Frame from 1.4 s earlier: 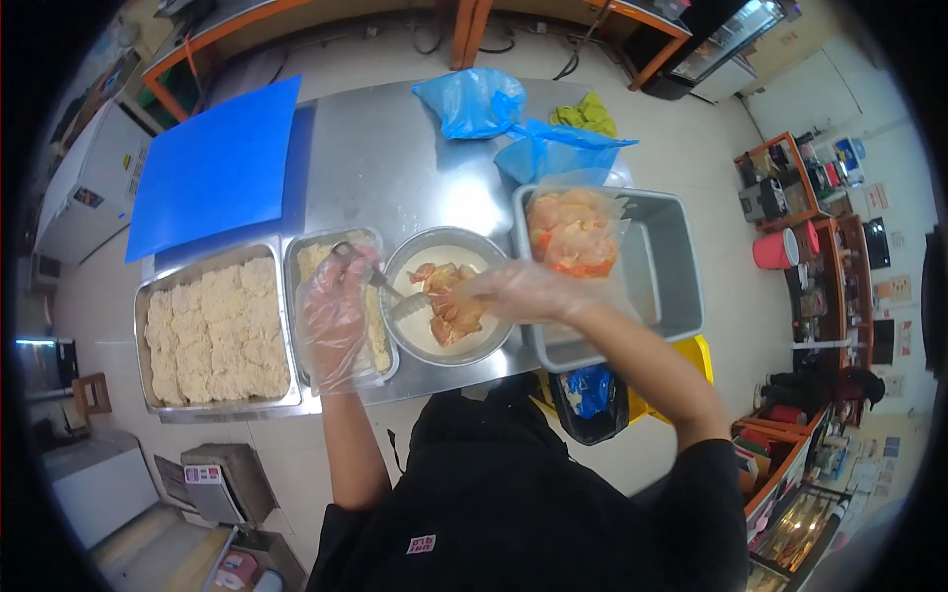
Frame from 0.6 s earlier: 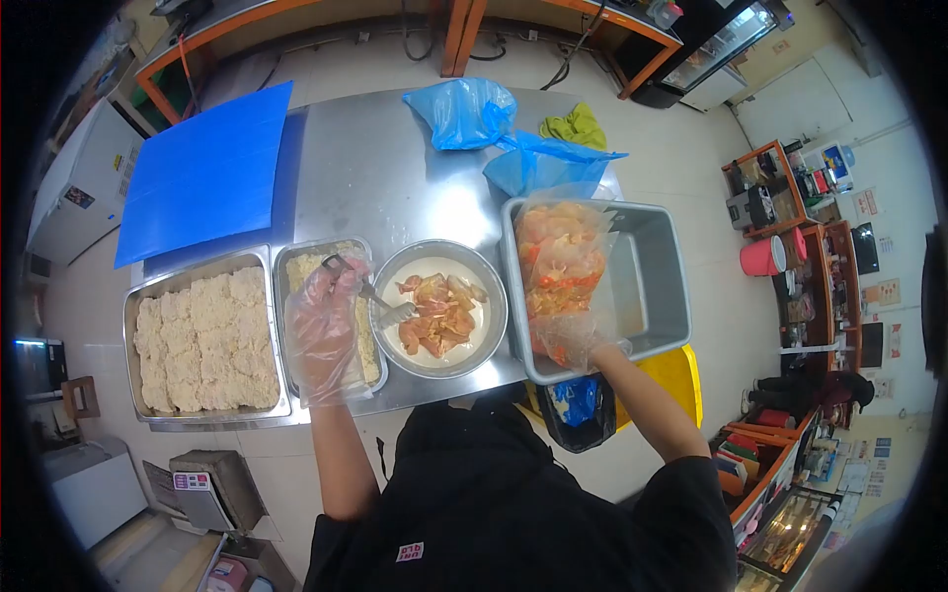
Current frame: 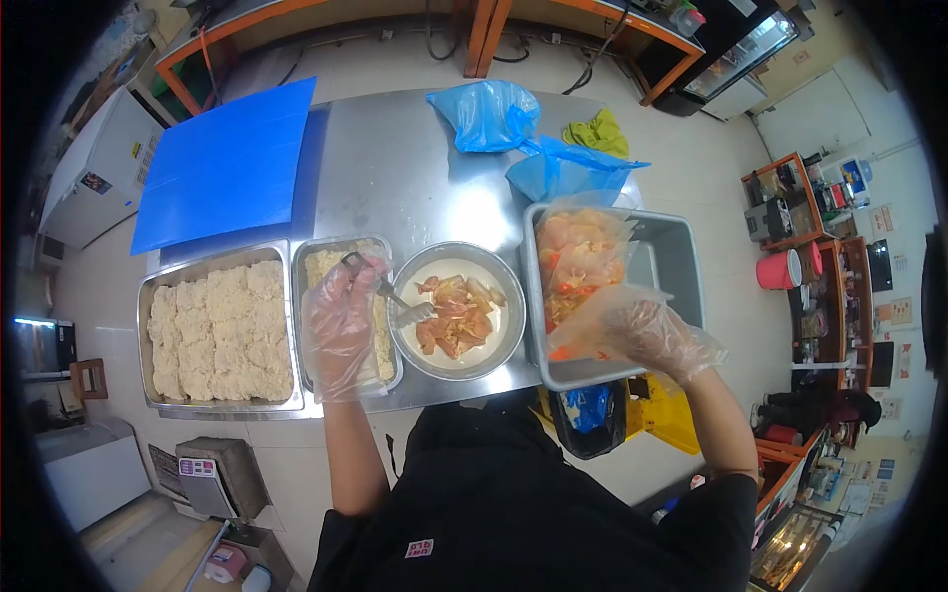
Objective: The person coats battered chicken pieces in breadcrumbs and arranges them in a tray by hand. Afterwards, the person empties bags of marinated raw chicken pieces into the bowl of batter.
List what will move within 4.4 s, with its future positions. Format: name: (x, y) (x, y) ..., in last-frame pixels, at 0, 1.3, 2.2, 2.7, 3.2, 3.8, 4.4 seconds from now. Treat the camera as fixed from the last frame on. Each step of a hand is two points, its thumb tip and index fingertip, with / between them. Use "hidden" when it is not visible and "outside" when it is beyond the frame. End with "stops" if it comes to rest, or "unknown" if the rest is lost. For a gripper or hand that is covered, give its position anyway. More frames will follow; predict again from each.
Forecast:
nearly empty clear plastic bag: (584, 318) (592, 306) (582, 309) (596, 316) (731, 390) hidden hidden
clear bag of marinated chicken: (560, 308) (560, 308) (560, 308) (560, 308) (560, 308) (560, 308) (586, 322)
left hand: (372, 266)/(376, 267) (361, 260)/(367, 262) (366, 266)/(371, 264) (361, 274)/(367, 273) (364, 260)/(369, 259) (364, 270)/(368, 264) (356, 278)/(361, 273)
right hand: (614, 338)/(611, 324) (607, 300)/(614, 280) (595, 288)/(588, 273) (632, 305)/(623, 294) (758, 404)/(766, 393) (657, 317)/(666, 296) (590, 348)/(579, 330)

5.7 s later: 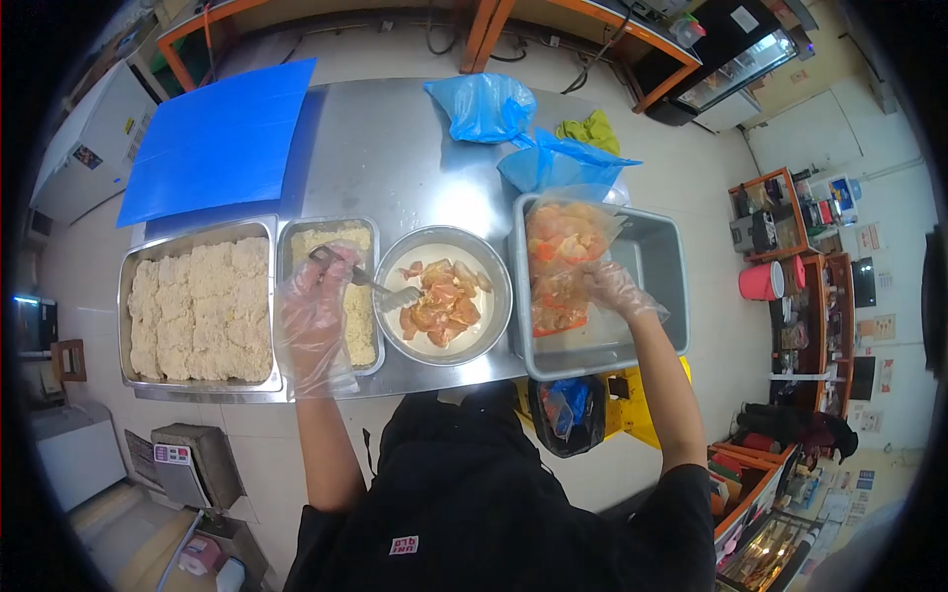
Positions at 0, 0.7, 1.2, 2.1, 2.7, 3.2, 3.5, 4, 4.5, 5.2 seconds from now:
metal tongs: (364, 280) (366, 294) (367, 298) (370, 281) (373, 277) (369, 279) (372, 280) (373, 286) (371, 289) (394, 279)
clear bag of marinated chicken: (560, 306) (567, 326) (566, 326) (561, 327) (558, 322) (535, 319) (535, 319) (535, 319) (558, 305) hidden
handful of raw chicken pieces: hidden hidden hidden hidden (582, 308) (624, 284) (521, 293) (453, 302) stops
left hand: (342, 261)/(349, 257) (337, 283)/(342, 279) (341, 280)/(348, 275) (334, 258)/(343, 252) (343, 250)/(349, 247) (340, 251)/(348, 247) (342, 256)/(348, 252) (348, 266)/(354, 261) (343, 274)/(350, 267) (360, 287)/(363, 257)
right hand: (576, 277)/(576, 269) (571, 306)/(569, 300) (562, 309)/(561, 299) (559, 327)/(554, 311) (566, 323)/(563, 312) (598, 311)/(596, 291) (502, 317)/(487, 284) (498, 260)/(496, 250) (585, 250)/(591, 245) (539, 267)/(535, 240)

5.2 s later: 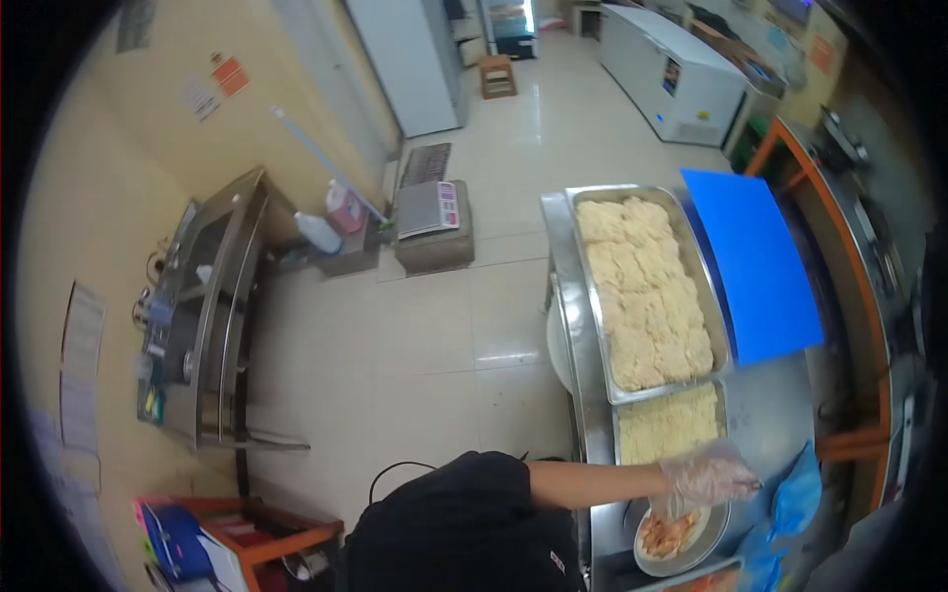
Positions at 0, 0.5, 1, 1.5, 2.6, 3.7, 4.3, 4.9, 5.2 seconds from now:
metal tongs: (718, 500) (719, 500) (699, 483) (712, 486) (724, 477) (746, 460) stops
left hand: (742, 496)/(752, 487) (744, 497)/(749, 488) (716, 486)/(736, 476) (747, 488)/(746, 488) (768, 471)/(768, 470) outside outside outside (730, 545)/(742, 530)
right hand: (692, 585)/(712, 576) (683, 582)/(702, 573) outside outside outside outside outside outside outside

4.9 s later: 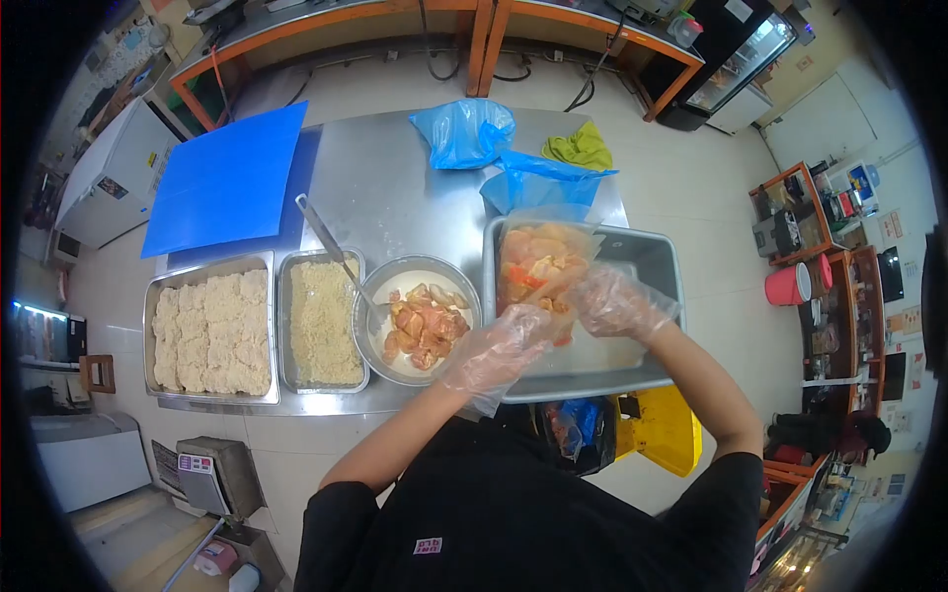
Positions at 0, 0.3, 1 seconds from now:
clear bag of marinated chicken: (557, 314) (535, 316) (552, 344)
left hand: (537, 350)/(541, 333) (402, 301)/(391, 279) (342, 249)/(328, 236)
right hand: (587, 302)/(583, 298) (549, 305)/(544, 292) (548, 326)/(542, 328)

